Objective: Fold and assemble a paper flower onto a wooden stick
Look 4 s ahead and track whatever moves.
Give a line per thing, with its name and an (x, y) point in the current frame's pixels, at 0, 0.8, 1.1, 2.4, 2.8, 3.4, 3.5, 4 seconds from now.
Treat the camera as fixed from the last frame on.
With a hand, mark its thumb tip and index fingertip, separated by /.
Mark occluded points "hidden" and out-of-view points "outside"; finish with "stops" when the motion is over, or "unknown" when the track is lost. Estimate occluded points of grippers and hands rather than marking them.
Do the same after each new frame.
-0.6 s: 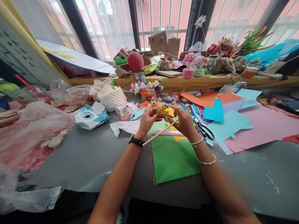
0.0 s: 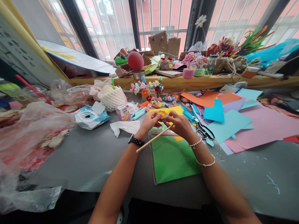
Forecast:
yellow, orange and blue paper flower: (163, 115) (165, 116) (164, 116) (168, 115) (168, 115) (169, 119) (169, 120) (167, 125)
wooden stick: (155, 138) (168, 121) (168, 121) (168, 129) (168, 129) (166, 131) (167, 131) (176, 135)
left hand: (164, 115)/(162, 114) (170, 122)/(168, 113) (166, 117)/(166, 115) (166, 116)/(167, 113) (166, 116)/(167, 113) (167, 116)/(168, 114) (167, 117)/(168, 114) (167, 119)/(167, 118)
right hand: (166, 122)/(163, 121) (170, 115)/(170, 114) (168, 116)/(168, 114) (170, 115)/(172, 113) (170, 115)/(173, 113) (170, 115)/(174, 116) (170, 116)/(174, 117) (167, 121)/(172, 119)

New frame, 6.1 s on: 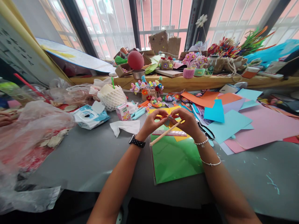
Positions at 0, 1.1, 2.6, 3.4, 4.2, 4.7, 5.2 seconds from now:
yellow, orange and blue paper flower: (170, 122) (169, 131) (170, 130) (171, 130) (170, 131) (170, 121) (168, 120)
wooden stick: (165, 133) (172, 110) (166, 127) (164, 116) (161, 120) (172, 115) (164, 114)
left hand: (168, 119)/(167, 116) (170, 124)/(166, 123) (168, 123)/(164, 122) (169, 125)/(165, 123) (168, 123)/(165, 125) (171, 120)/(170, 115) (172, 122)/(169, 116)
right hand: (169, 120)/(171, 118) (169, 123)/(171, 123) (169, 122)/(172, 123) (170, 123)/(172, 123) (170, 124)/(169, 122) (174, 114)/(173, 113) (173, 117)/(172, 116)

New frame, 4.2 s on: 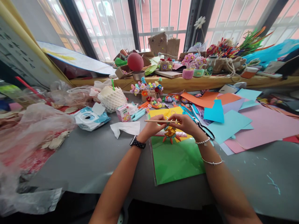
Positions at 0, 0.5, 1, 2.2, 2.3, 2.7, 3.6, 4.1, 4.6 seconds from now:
yellow, orange and blue paper flower: (170, 132) (170, 122) (168, 121) (170, 120) (170, 118) stops
wooden stick: (161, 121) (172, 116) (164, 115) (168, 108) (177, 103) (191, 96) (200, 94) (219, 95) (217, 99)
left hand: (168, 124)/(165, 126) (171, 121)/(170, 115) (172, 123)/(169, 117) (172, 125)/(170, 112) (172, 124)/(170, 111) (171, 123)/(168, 110) (170, 122)/(169, 109) stops
right hand: (170, 124)/(169, 123) (174, 114)/(172, 113) (173, 118)/(172, 117) (176, 116)/(174, 116) (176, 115)/(174, 114) (182, 117)/(173, 113) (177, 112)/(175, 111) stops

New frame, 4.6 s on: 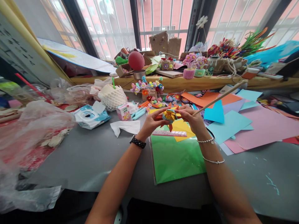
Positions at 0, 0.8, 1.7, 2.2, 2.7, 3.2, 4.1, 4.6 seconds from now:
yellow, orange and blue paper flower: (170, 116) (169, 113) (168, 115) (167, 108) (164, 111) (161, 114) (165, 114) (164, 113)
wooden stick: (218, 99) (212, 95) (201, 101) (173, 117) (175, 123) (159, 110) (156, 116) (156, 118)
left hand: (170, 123)/(169, 107) (170, 120)/(168, 104) (168, 122)/(168, 107) (163, 111)/(158, 106) unknown
right hand: (179, 112)/(175, 112) (185, 105)/(174, 109) (180, 108)/(176, 106) (174, 112)/(179, 116) (171, 121)/(169, 114) (175, 113)/(175, 120) (171, 118)/(170, 117) (169, 120)/(169, 119)

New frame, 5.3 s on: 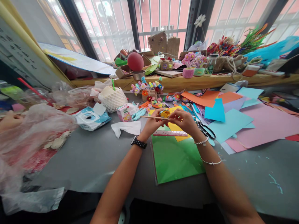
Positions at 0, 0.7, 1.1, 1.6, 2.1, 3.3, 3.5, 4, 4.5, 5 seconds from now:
wooden stick: (157, 118) (160, 115) (160, 115) (160, 116) (159, 117) (160, 115) (168, 108) (160, 109) (158, 114) (157, 120)
left hand: (170, 121)/(166, 111) (167, 116)/(165, 107) (168, 118)/(167, 106) (170, 120)/(169, 105) (170, 120)/(168, 106) (169, 120)/(165, 107) (168, 118)/(164, 107) (170, 121)/(167, 112) stops
right hand: (168, 120)/(170, 120) (169, 115)/(173, 119) (168, 117)/(175, 117) (170, 118)/(179, 118) (169, 117)/(179, 116) (171, 116)/(182, 120) (172, 113)/(181, 118) (171, 117)/(172, 117) stops

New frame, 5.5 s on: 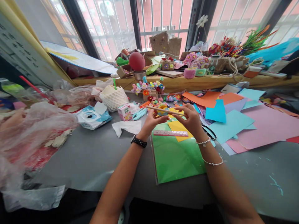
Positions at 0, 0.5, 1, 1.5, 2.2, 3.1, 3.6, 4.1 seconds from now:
yellow, orange and blue paper flower: (162, 110) (162, 109) (163, 110) (169, 115) (169, 117) stops
wooden stick: (165, 111) (161, 132) (162, 127) (162, 131) (165, 133) (164, 134) (177, 129) (167, 134)
left hand: (168, 117)/(163, 107) (167, 115)/(161, 107) (166, 116)/(161, 105) (169, 121)/(169, 107) (169, 124)/(170, 108) (169, 125)/(170, 112) (169, 125)/(170, 113) (170, 126)/(171, 110)
right hand: (175, 114)/(174, 110) (172, 116)/(172, 116) (173, 115)/(172, 112) (170, 122)/(169, 107) (171, 121)/(170, 110) (169, 123)/(169, 114) (172, 120)/(170, 114) (169, 124)/(168, 112)

